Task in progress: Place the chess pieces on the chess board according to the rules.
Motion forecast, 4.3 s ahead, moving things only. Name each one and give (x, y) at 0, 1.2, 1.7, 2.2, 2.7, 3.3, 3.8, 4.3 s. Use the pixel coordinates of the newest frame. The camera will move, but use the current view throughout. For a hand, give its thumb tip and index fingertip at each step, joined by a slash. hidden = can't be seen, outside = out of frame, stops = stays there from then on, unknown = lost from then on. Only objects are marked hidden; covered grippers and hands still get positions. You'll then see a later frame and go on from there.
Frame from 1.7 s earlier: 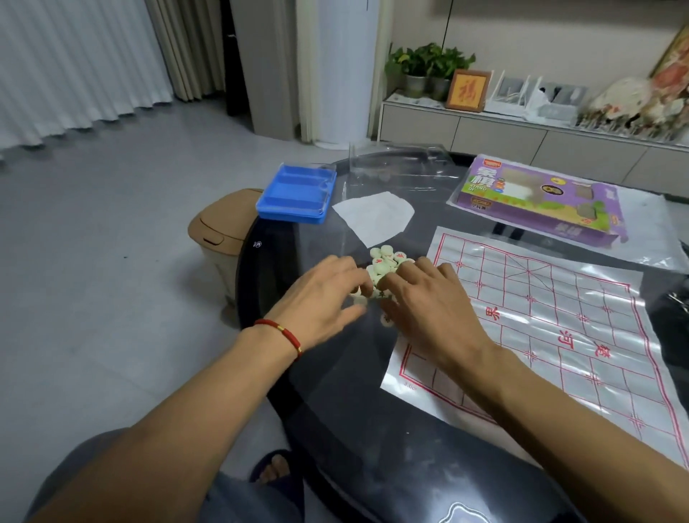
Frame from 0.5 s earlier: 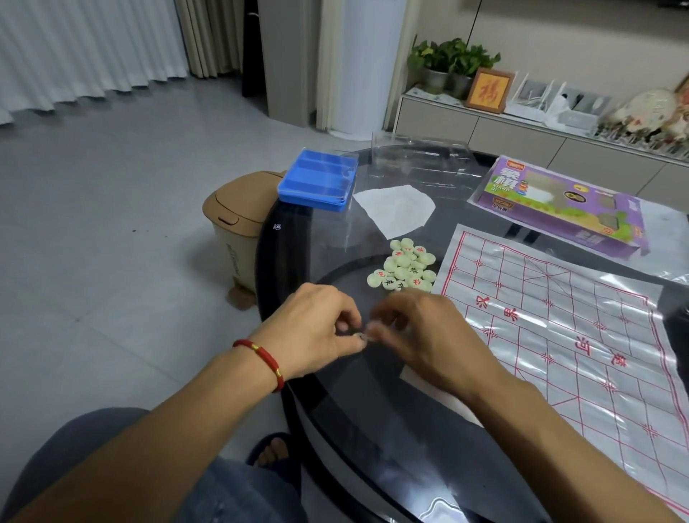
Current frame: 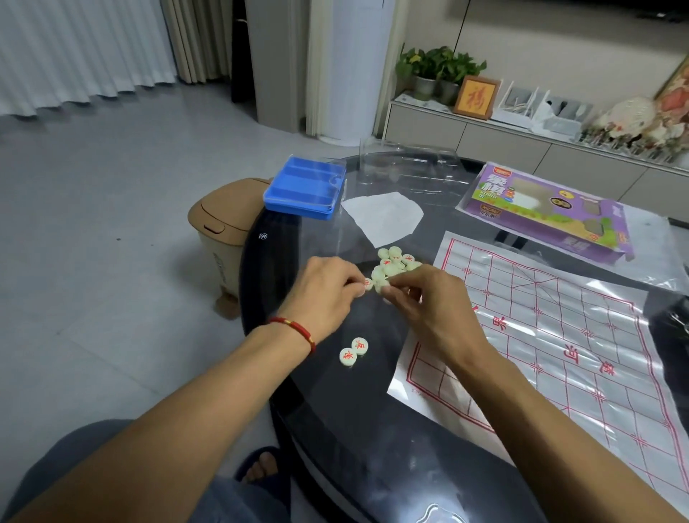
round chess piece with red character: hidden (356, 278) (349, 276) (342, 274) (342, 274) (340, 329) (359, 353) (359, 353)
round chess piece with black character: hidden (372, 324) (372, 324) (372, 324) (371, 325) (351, 301) (332, 277) (332, 277)
round chess piece with black character: hidden (391, 297) (371, 314) (355, 341) (365, 311) (319, 270) stops
round chess piece with black character: hidden (406, 303) (385, 322) (373, 339) hidden hidden hidden hidden
left hand: (360, 282)/(362, 282) (330, 286)/(360, 260) (339, 303)/(374, 293) (340, 306)/(367, 300) (312, 285)/(339, 257) (297, 335)/(351, 322) (320, 312)/(367, 295) (341, 297)/(365, 283)
right hand: (384, 285)/(383, 291) (415, 304)/(397, 289) (395, 327)/(369, 307) (384, 337)/(367, 328) (372, 313)/(363, 307) (330, 274)/(329, 277) (406, 291)/(403, 278) (398, 318)/(392, 307)

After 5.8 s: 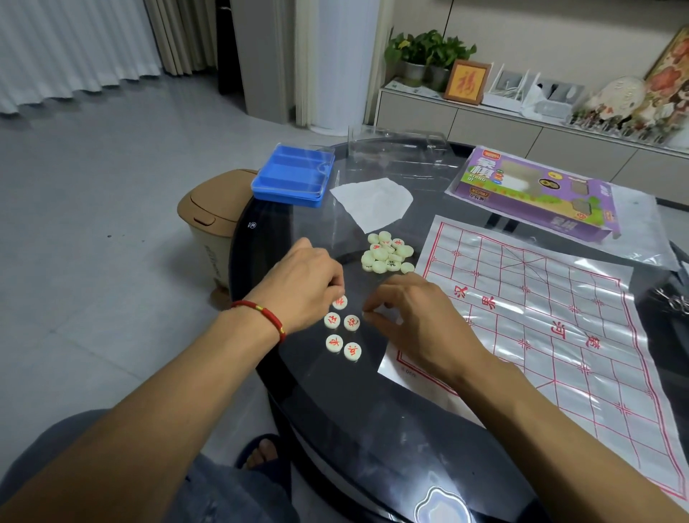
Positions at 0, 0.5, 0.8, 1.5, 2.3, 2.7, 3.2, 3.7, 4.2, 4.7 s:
round chess piece with red character: (339, 302) (343, 323) stops
round chess piece with black character: hidden hidden hidden hidden hidden hidden (350, 275) (369, 260) (364, 278) (316, 273)
round chess piece with black character: hidden hidden hidden hidden hidden hidden hidden (382, 266) (383, 274) (328, 271)
left hand: (346, 279)/(340, 290) (343, 304)/(341, 316) (309, 272)/(319, 278) (289, 285)/(326, 241) (351, 256)/(351, 249) (309, 264)/(306, 264) (304, 254)/(301, 257) (319, 252)/(322, 247) (350, 273)/(374, 259) (300, 270)/(322, 251)
right hand: (366, 310)/(362, 307) (386, 268)/(392, 256) (391, 262)/(393, 260) (366, 261)/(370, 253) (361, 253)/(355, 260) (362, 252)/(363, 250) (353, 266)/(352, 268) (400, 247)/(395, 244) (386, 273)/(383, 270) (342, 275)/(324, 270)

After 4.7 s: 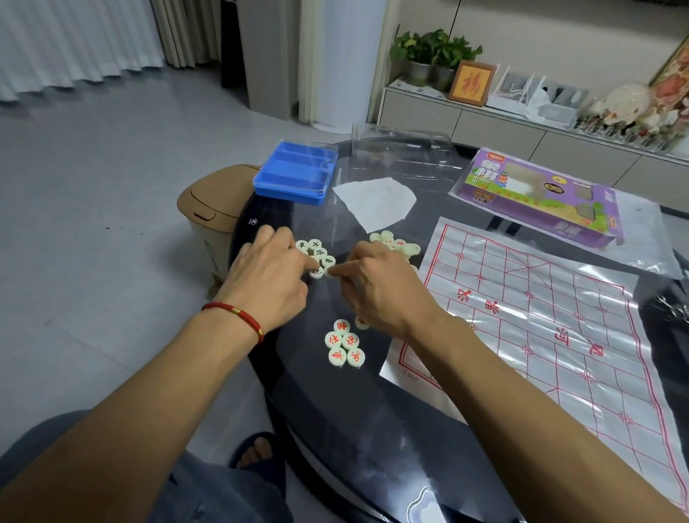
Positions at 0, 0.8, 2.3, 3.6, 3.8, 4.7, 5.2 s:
round chess piece with black character: hidden hidden hidden (397, 263) (388, 273) (328, 284) hidden
left hand: (301, 269)/(324, 250) (333, 277)/(352, 275) (350, 268)/(362, 273) (299, 267)/(281, 281) (301, 263)/(283, 277) (326, 282)/(325, 282) (304, 258)/(303, 269)
right hand: (343, 275)/(326, 269) (395, 275)/(394, 276) (367, 266)/(369, 261) (398, 263)/(400, 259) (391, 273)/(392, 273) (378, 266)/(375, 272) (403, 267)/(413, 264)

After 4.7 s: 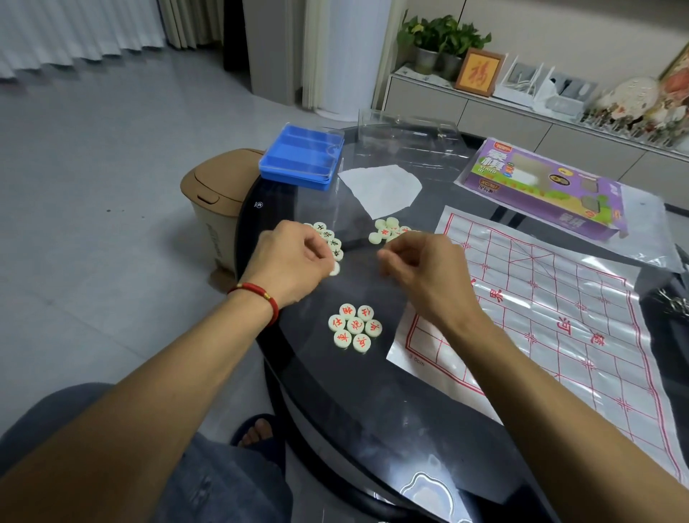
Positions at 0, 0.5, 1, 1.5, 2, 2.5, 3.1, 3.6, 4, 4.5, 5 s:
round chess piece with red character: hidden (409, 259) (375, 265) (383, 310) (372, 320) stops
round chess piece with red character: hidden hidden hidden hidden hidden hidden hidden (392, 235) (368, 256) (377, 307) (380, 311)
round chess piece with black character: hidden hidden hidden (404, 248) (403, 253) (384, 264) (315, 270) hidden hidden hidden hidden
left hand: (331, 265)/(330, 265) (310, 241)/(309, 252) (370, 259)/(372, 256) (347, 261)/(357, 258) (338, 258)/(351, 252) (351, 259)/(360, 257) (300, 250)/(308, 265) (317, 231)/(315, 241) (363, 247)/(363, 243) (334, 258)/(352, 250) (329, 253)/(346, 248)
right hand: (383, 251)/(380, 257) (408, 253)/(418, 251) (383, 255)/(379, 273) (377, 304)/(395, 306) (402, 251)/(409, 251) (391, 254)/(389, 275) (396, 246)/(395, 235) (397, 228)/(390, 232) (377, 248)/(371, 250) (375, 298)/(370, 297) (388, 253)/(382, 251)

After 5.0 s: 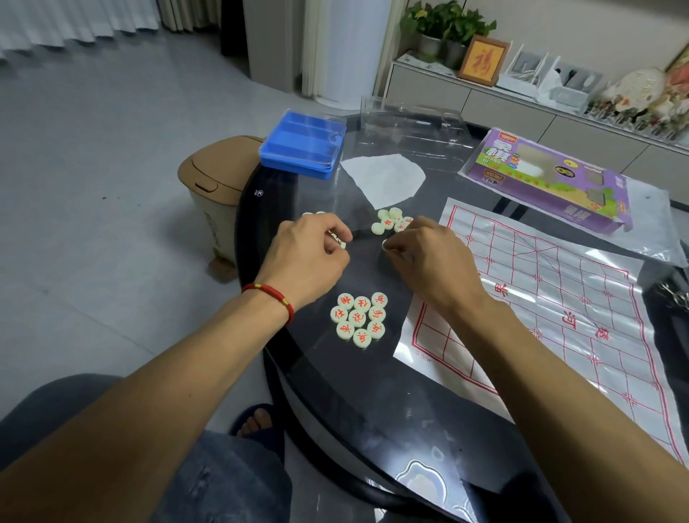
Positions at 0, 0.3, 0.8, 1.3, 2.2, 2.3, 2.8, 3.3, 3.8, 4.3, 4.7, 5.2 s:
round chess piece with red character: hidden hidden hidden hidden hidden hidden (387, 223) (380, 235) (359, 292) stops
round chess piece with red character: hidden hidden hidden hidden hidden hidden hidden (391, 245) (374, 299) stops
round chess piece with black character: (386, 245) (371, 283) (370, 294) (370, 294) (349, 267) (337, 257) stops
round chess piece with black character: hidden hidden hidden (370, 245) (308, 265) (309, 261) hidden hidden hidden hidden hidden hidden
round chess piece with black character: hidden hidden hidden hidden hidden hidden hidden hidden hidden (424, 222) (404, 235) (354, 251)
left hand: (332, 244)/(349, 239) (336, 251)/(350, 244) (330, 246)/(343, 241) (369, 242)/(364, 247) (309, 260)/(306, 259) (305, 254)/(305, 256) (325, 222)/(327, 229) (319, 230)/(327, 225) (327, 235)/(334, 228) (325, 229)/(332, 224) (322, 232)/(331, 228) (304, 231)/(310, 224)
right hand: (391, 244)/(386, 242) (391, 279)/(367, 281) (381, 226)/(374, 225) (379, 235)/(368, 243) (344, 260)/(356, 259) (331, 250)/(350, 255) (405, 230)/(403, 226) (401, 242)/(383, 233) (404, 258)/(391, 248) (420, 224)/(420, 213) (409, 235)/(400, 233) (355, 242)/(356, 241)

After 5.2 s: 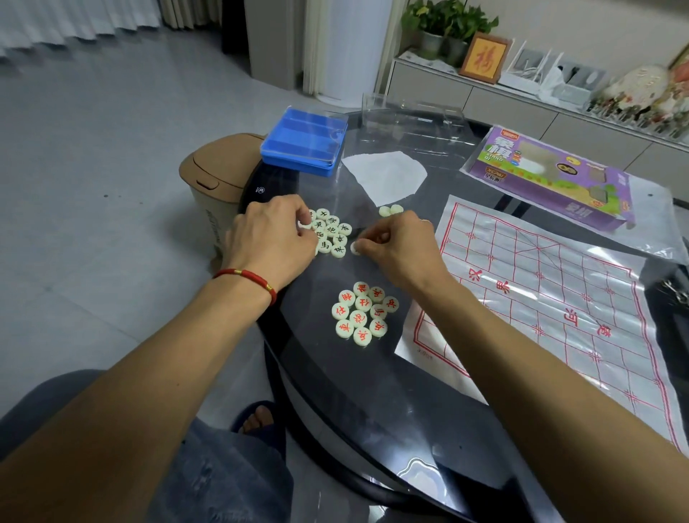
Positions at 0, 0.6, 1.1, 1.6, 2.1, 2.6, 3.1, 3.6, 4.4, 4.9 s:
round chess piece with red character: hidden (414, 229) (398, 233) (373, 282) stops
round chess piece with red character: hidden hidden hidden (412, 230) (393, 255) (377, 271) stops
round chess piece with red character: hidden hidden hidden (423, 226) (423, 226) (399, 251) (386, 270) stops
round chess piece with red character: (409, 218) (409, 218) (409, 218) (409, 218) (409, 218) (409, 218) (397, 235) (383, 253) (376, 275) (376, 275)
round chess piece with black character: hidden hidden hidden hidden hidden hidden hidden (403, 210) (404, 216) (400, 239)
left hand: (305, 228)/(312, 221) (310, 230)/(319, 221) (319, 232)/(325, 225) (320, 235)/(327, 226) (324, 236)/(330, 226) (331, 235)/(338, 227) (332, 229)/(337, 220) (332, 233)/(340, 224) stops
right hand: (357, 239)/(357, 238) (416, 223)/(418, 226) (405, 225)/(400, 229) (379, 265)/(373, 263) (410, 252)/(395, 246) (408, 259)/(395, 243) (404, 226)/(397, 207) (402, 264)/(386, 249) (400, 217)/(404, 216) (408, 228)/(403, 241)

